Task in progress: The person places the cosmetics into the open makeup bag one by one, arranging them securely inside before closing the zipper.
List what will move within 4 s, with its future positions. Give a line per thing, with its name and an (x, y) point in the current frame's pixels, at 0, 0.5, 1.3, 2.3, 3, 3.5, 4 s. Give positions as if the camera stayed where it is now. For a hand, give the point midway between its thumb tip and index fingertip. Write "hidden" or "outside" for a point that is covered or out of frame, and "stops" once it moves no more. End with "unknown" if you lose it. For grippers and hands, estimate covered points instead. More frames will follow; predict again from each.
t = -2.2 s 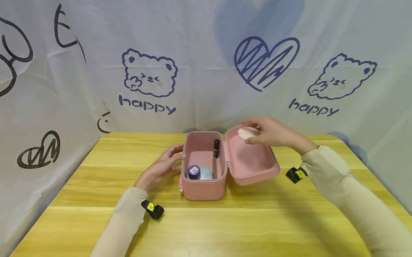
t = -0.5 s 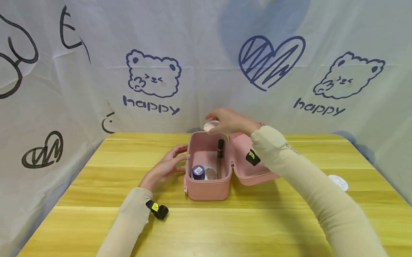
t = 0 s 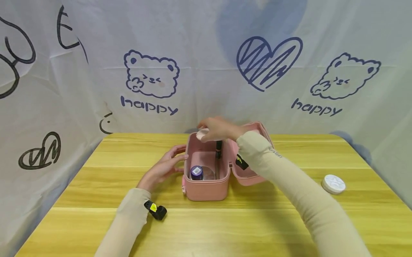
round pink powder puff: (203, 134) (199, 140) (200, 158) stops
right hand: (198, 134) (194, 139) (192, 137) (198, 129) (224, 111) (241, 112) (265, 114)

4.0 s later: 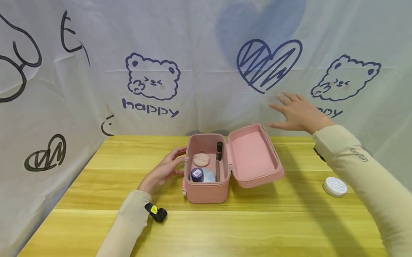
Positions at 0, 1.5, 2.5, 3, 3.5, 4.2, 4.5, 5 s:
round white cosmetic jar: (335, 187) (335, 187) (335, 187) (334, 186) (335, 186) (335, 186) (332, 186) (328, 180)
right hand: (265, 116) (306, 132) (327, 165) (324, 176) (322, 176) (325, 175) (322, 177) (317, 171)

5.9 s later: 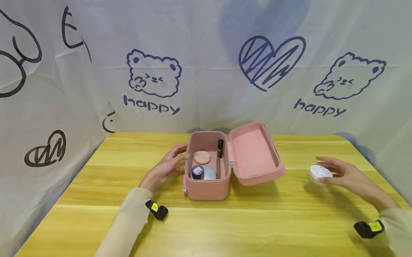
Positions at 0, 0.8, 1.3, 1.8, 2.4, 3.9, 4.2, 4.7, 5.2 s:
round white cosmetic jar: (321, 174) (306, 169) (302, 170) (299, 172) (291, 168) (257, 126) (247, 123) (237, 122) (230, 124)
right hand: (311, 165) (297, 161) (292, 162) (289, 164) (281, 161) (249, 122) (239, 119) (230, 119) (225, 121)

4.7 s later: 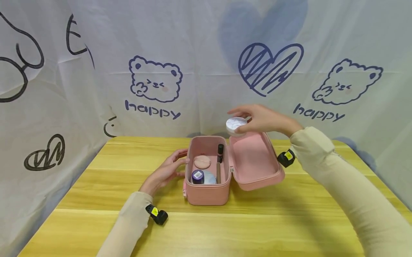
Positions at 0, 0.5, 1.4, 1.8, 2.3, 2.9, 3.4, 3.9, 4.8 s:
round white cosmetic jar: (236, 126) (230, 128) (219, 129) (208, 132) (203, 133) (201, 142) (202, 145) (202, 157) (202, 157)
right hand: (230, 123) (225, 125) (213, 126) (203, 128) (198, 130) (198, 137) (196, 139) (197, 138) (211, 118)

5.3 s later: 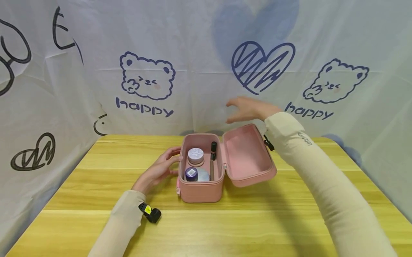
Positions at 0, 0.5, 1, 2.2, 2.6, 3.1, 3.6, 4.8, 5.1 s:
pink zippered makeup case: (202, 172) (202, 172) (202, 172) (202, 172) (202, 171) (202, 171) (202, 171) (202, 163) (203, 163)
right hand: (224, 114) (244, 124) (259, 132) (259, 154) (262, 153) (258, 146) (240, 142) (187, 164) (189, 167)

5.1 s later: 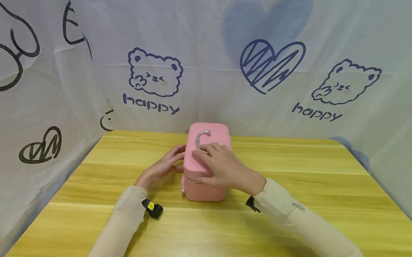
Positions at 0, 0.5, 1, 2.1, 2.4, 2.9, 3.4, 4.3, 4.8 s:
pink zippered makeup case: (208, 162) (208, 162) (207, 162) (214, 155) stops
left hand: (187, 148) (186, 134) (186, 135) (192, 140) (188, 140) (192, 151) (196, 151) (196, 151) (190, 144)
right hand: (195, 165) (224, 147) (233, 156) (223, 167) (221, 170) (225, 170) (223, 173) (197, 178) (208, 166)

